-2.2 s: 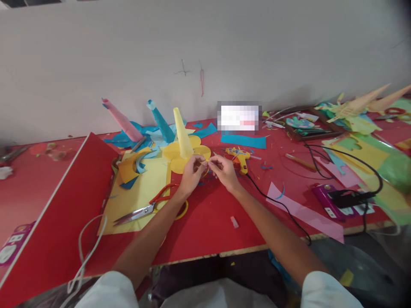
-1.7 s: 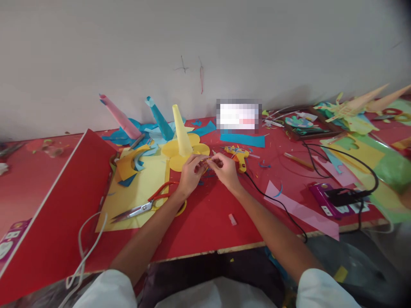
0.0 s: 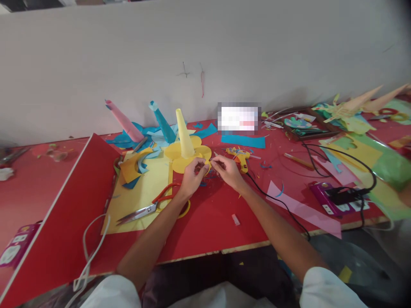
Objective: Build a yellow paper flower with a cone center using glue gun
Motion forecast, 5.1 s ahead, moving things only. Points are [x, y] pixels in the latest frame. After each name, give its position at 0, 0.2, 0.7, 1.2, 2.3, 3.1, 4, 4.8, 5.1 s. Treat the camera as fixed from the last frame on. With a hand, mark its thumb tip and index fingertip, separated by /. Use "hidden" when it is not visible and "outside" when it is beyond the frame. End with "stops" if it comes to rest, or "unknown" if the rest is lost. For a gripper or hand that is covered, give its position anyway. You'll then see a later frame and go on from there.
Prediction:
small yellow paper heart: [208, 163] [211, 163] [222, 182] [222, 181] [223, 187] stops
yellow hot glue gun: [241, 159] [241, 159] [239, 156] [238, 148] [246, 144] [247, 144] [230, 143] stops
yellow paper cone with flower base: [186, 146] [186, 146] [186, 146] [186, 146] [193, 142] [205, 150] stops
left hand: [210, 164]/[206, 166] [210, 164]/[207, 162] [221, 183]/[225, 181] [218, 182]/[223, 175] [194, 140]/[190, 133] [210, 152]/[207, 139] [212, 142]/[208, 138] stops
right hand: [211, 161]/[211, 166] [217, 156]/[221, 166] [234, 162]/[245, 160] [240, 157]/[242, 152] [236, 147]/[238, 148] [237, 145]/[237, 150] [223, 150]/[222, 148] stops

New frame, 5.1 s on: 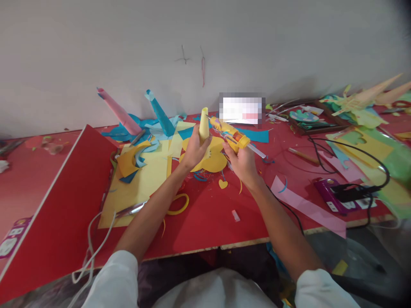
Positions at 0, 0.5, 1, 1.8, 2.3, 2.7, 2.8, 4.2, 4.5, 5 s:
small yellow paper heart: [223, 183] [223, 183] [223, 183] [225, 184] [216, 152] [203, 106] [205, 106] [202, 113] stops
yellow hot glue gun: [232, 136] [232, 137] [237, 141] [239, 154] [236, 155] stops
left hand: [212, 135]/[208, 132] [212, 135]/[207, 131] [208, 142]/[204, 130] [223, 185]/[216, 178] [222, 167]/[221, 169] [213, 106]/[206, 108] [212, 107]/[206, 109] [198, 115]/[199, 116] stops
right hand: [223, 143]/[223, 141] [223, 145]/[223, 144] [228, 148]/[230, 145] [243, 157]/[246, 154] [227, 114]/[226, 121] [207, 104]/[209, 111] [209, 104]/[210, 111] [205, 111]/[208, 115] stops

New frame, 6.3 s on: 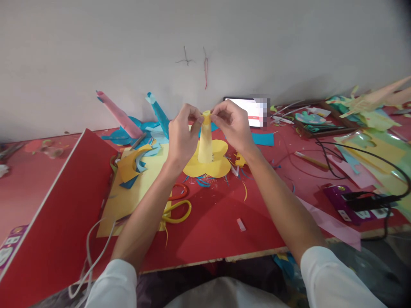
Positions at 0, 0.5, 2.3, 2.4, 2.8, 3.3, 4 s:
left hand: [204, 117]/[203, 118] [200, 108]/[192, 106] [195, 144]/[195, 141] [196, 145]/[195, 143] [212, 162]/[208, 164] [209, 163]/[205, 163] [182, 141]/[185, 149]
right hand: [208, 117]/[211, 116] [222, 105]/[226, 101] unknown

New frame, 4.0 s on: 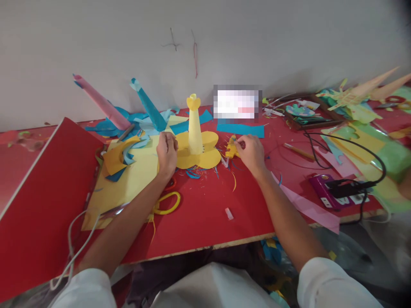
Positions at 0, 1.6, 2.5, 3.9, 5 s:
golden yellow paper offcut: [115, 157] [115, 157] [120, 151] [186, 157] [185, 179]
left hand: [169, 132]/[173, 140] [197, 153]/[195, 137] [121, 156]/[120, 147] [180, 162]/[178, 149] [179, 184]/[181, 191]
right hand: [235, 141]/[237, 146] [243, 144]/[242, 142] [191, 180]/[185, 180] [194, 161]/[192, 159] [190, 167]/[185, 162]

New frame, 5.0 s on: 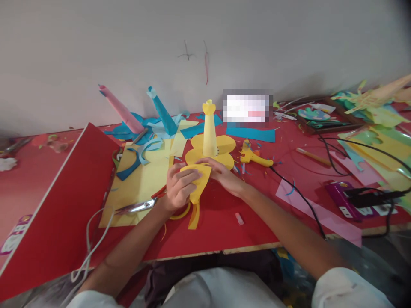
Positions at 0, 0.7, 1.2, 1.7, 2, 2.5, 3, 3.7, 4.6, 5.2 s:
golden yellow paper offcut: [198, 181] [196, 181] [201, 180] [206, 180] [202, 173] [205, 166] [200, 159] [200, 160] [205, 161] [206, 161]
left hand: [191, 186]/[193, 193] [189, 176]/[194, 184] [194, 175]/[191, 182] [198, 165]/[198, 152] [193, 162]/[194, 156] [194, 163]/[193, 157] [191, 160]/[186, 153] [194, 161]/[192, 158] [198, 165]/[193, 153] [202, 170]/[194, 152]
right hand: [202, 169]/[197, 164] [199, 179]/[197, 164] [197, 182]/[196, 161] [203, 169]/[201, 162] [209, 160]/[203, 157] [210, 158]/[209, 151] [207, 161]/[204, 149] [208, 163]/[203, 150] [211, 157]/[217, 160] [212, 156]/[218, 162]

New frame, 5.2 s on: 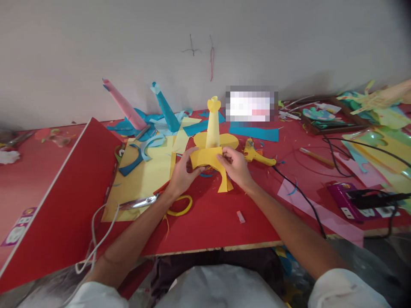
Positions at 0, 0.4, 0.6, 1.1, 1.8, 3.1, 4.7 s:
golden yellow paper offcut: [209, 158] [208, 159] [207, 158] [207, 159] [207, 159] [209, 164] [203, 170]
left hand: [205, 167]/[197, 150] [200, 163]/[197, 152] [200, 163]/[196, 151] [195, 158]/[191, 155] [193, 157]/[189, 161] [196, 160]/[192, 166] [193, 158]/[191, 162]
right hand: [216, 154]/[221, 160] [213, 157]/[219, 160] [212, 157]/[217, 160] [214, 156]/[222, 164] [215, 155]/[225, 164] [216, 157]/[219, 166] [209, 163]/[209, 165]

